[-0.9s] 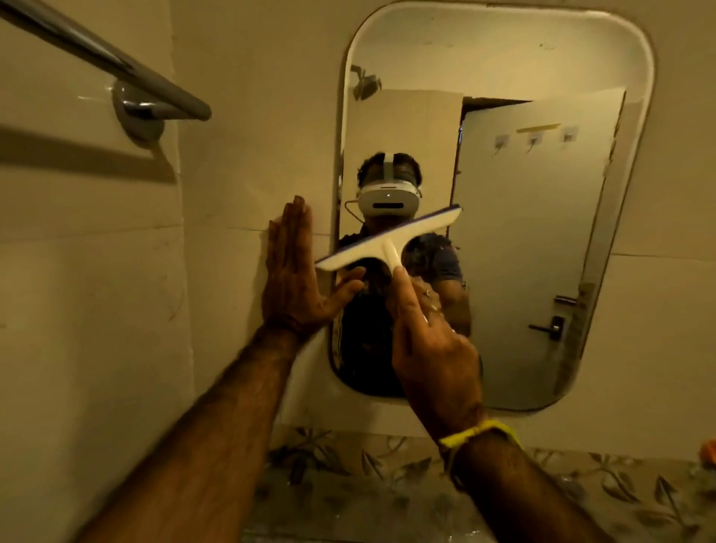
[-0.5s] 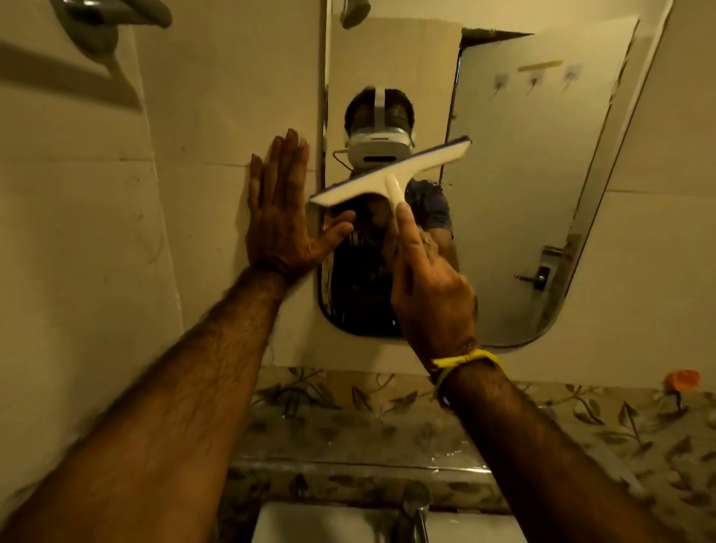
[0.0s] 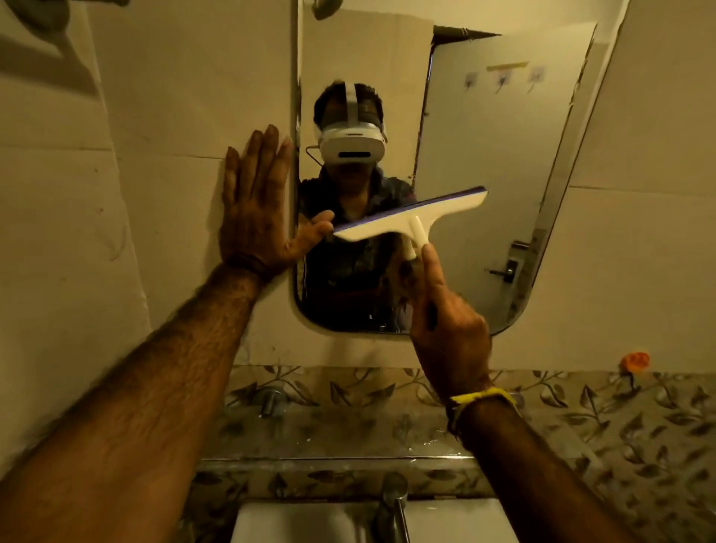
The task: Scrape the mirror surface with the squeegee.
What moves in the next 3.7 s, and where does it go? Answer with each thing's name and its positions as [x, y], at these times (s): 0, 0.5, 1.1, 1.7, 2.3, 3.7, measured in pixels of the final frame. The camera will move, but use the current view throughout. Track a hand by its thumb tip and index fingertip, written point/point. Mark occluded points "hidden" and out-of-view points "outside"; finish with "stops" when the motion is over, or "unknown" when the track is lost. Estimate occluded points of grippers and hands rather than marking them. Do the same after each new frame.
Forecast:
white and blue squeegee: [416, 226] [486, 228] [539, 201] [407, 222] [353, 294] [431, 323]
left hand: [328, 209]/[278, 139] [335, 222]/[294, 149] [340, 228]/[294, 147] [336, 255]/[293, 165] [310, 238]/[266, 171] [339, 265]/[292, 208]
right hand: [422, 290]/[434, 249] [477, 282]/[505, 239] [526, 240]/[556, 202] [410, 277]/[422, 225] [367, 360]/[365, 311] [439, 382]/[444, 339]

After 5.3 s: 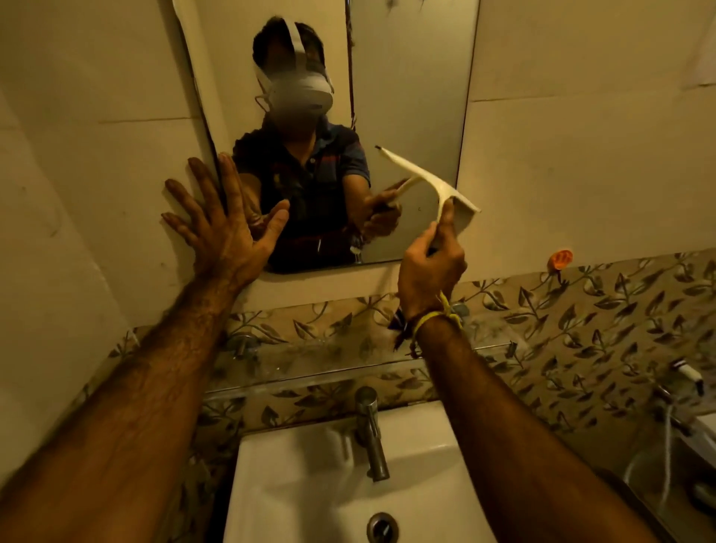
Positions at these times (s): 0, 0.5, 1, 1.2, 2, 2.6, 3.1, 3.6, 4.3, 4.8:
white and blue squeegee: [444, 191] [401, 254] [226, 260] [248, 213] outside [301, 182] [311, 38] outside [425, 24] [396, 265]
left hand: [290, 212]/[227, 169] [246, 216]/[211, 170] [189, 178]/[178, 142] [167, 157]/[140, 120] [171, 58]/[128, 30] [198, 95]/[146, 49] [215, 101]/[161, 63] [265, 124]/[213, 77] [271, 160]/[221, 113] [330, 265]/[301, 217]
right hand: [434, 228]/[455, 201] [392, 269]/[406, 256] [228, 259]/[232, 273] [249, 233]/[259, 207] outside [303, 244]/[307, 192] [319, 97]/[322, 36] outside [420, 57]/[428, 20] [402, 297]/[405, 262]

